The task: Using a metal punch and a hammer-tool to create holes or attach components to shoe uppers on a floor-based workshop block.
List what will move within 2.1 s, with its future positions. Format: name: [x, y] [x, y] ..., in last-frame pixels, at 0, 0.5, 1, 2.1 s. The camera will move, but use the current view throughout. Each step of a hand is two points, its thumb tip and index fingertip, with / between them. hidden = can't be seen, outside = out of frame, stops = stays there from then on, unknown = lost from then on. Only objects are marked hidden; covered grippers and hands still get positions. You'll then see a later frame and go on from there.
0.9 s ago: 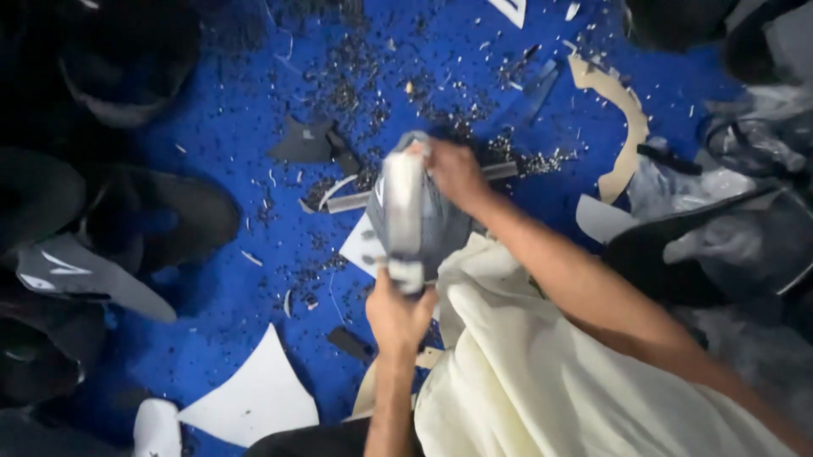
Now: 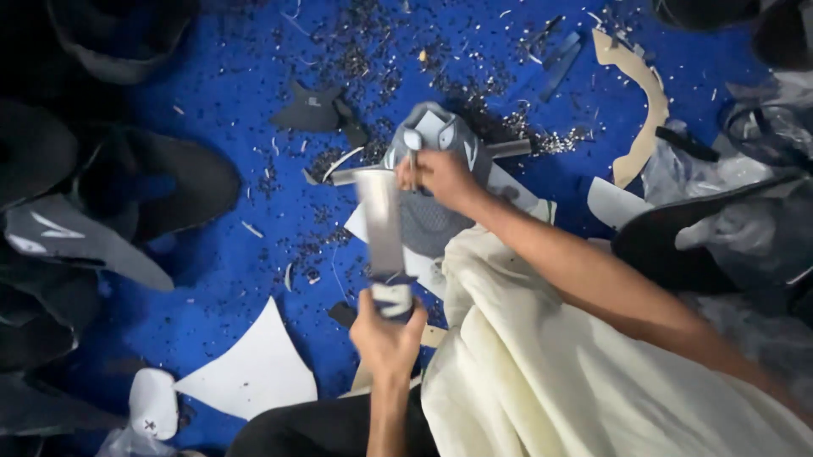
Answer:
flat metal hammer bar with taped handle: [384, 241] [382, 243] [386, 242] [386, 209]
left hand: [416, 296]/[390, 285] [415, 297]/[391, 285] [422, 295]/[393, 280] [410, 263]/[377, 240]
right hand: [408, 176]/[399, 176] [408, 168]/[402, 166] [412, 149]/[408, 147] [410, 151]/[398, 144]

